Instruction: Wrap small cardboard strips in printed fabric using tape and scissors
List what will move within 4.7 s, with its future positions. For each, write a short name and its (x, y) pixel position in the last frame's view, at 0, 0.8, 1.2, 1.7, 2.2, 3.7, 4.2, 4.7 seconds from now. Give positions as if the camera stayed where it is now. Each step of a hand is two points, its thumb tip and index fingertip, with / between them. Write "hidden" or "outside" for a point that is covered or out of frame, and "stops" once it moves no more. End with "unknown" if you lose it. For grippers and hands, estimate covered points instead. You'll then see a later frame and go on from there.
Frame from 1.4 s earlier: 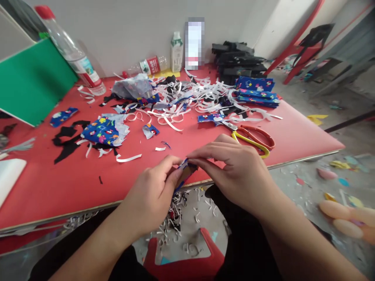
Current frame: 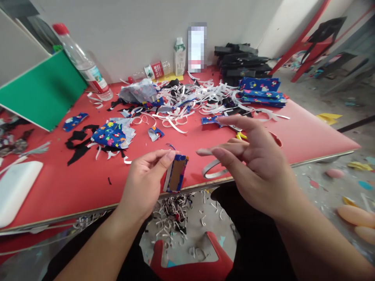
cardboard strip wrapped in blue printed fabric: (176, 173) (188, 155) (189, 153) (185, 157) (184, 160) (184, 160) (181, 155) (188, 160)
thin roll of white tape: (217, 168) (235, 164) (202, 173) (201, 174) (197, 175) (216, 170) (219, 167) (222, 164)
left hand: (175, 150)/(174, 155) (178, 152)/(179, 150) (190, 157)/(194, 151) (190, 161)/(197, 149) (180, 154)/(189, 158) (169, 149)/(170, 151) (157, 146)/(158, 149) (170, 149)/(172, 153)
right hand: (212, 150)/(212, 124) (217, 158)/(217, 150) (188, 157)/(192, 141) (187, 156)/(197, 136) (183, 162)/(191, 142) (201, 149)/(205, 154) (206, 146)/(205, 145) (209, 147)/(212, 159)

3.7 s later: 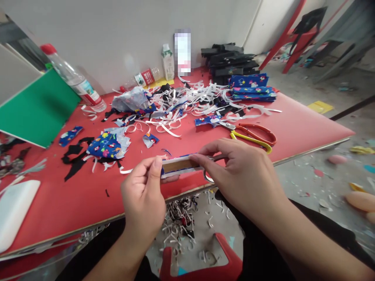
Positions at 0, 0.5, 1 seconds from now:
thin roll of white tape: (211, 173) (213, 170) (216, 167)
left hand: (161, 157)/(164, 158) (148, 155)/(151, 157) (163, 157)/(167, 160)
right hand: (194, 153)/(199, 158) (198, 150)/(197, 149) (202, 151)/(206, 162)

